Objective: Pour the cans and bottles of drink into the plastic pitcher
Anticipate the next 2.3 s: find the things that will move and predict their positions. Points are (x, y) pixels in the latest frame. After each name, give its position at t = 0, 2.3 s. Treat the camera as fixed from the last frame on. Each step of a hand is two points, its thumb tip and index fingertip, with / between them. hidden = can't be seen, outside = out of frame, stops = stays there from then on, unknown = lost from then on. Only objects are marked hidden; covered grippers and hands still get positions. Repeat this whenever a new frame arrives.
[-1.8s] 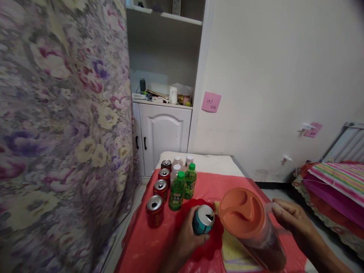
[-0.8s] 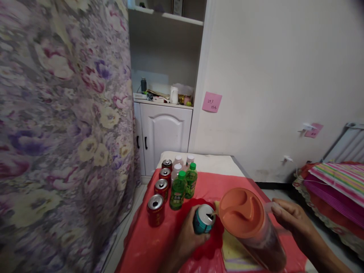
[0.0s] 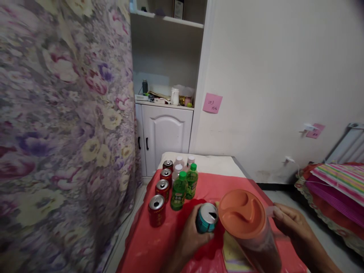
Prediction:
plastic pitcher with orange lid: (250, 230) (241, 211)
right hand: (273, 209)/(284, 225) (271, 207)/(266, 211)

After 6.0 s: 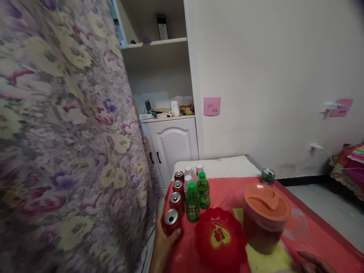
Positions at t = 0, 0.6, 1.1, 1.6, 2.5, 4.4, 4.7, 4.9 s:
red drink can: hidden hidden (212, 238) (222, 236) (221, 237) hidden (216, 224) (218, 225)

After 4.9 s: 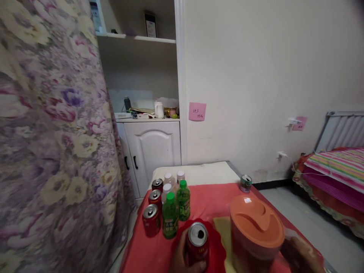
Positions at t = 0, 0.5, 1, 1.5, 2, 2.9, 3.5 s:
plastic pitcher with orange lid: hidden (250, 261) (245, 259) (243, 259) (243, 259) (244, 259) (241, 254)
red drink can: (198, 243) (203, 249) (201, 253) (201, 252) (201, 253) (201, 253) (199, 250)
left hand: (202, 266)/(195, 230) outside/(200, 232) outside/(201, 235) outside/(201, 235) outside/(201, 235) outside/(200, 235) outside/(199, 233)

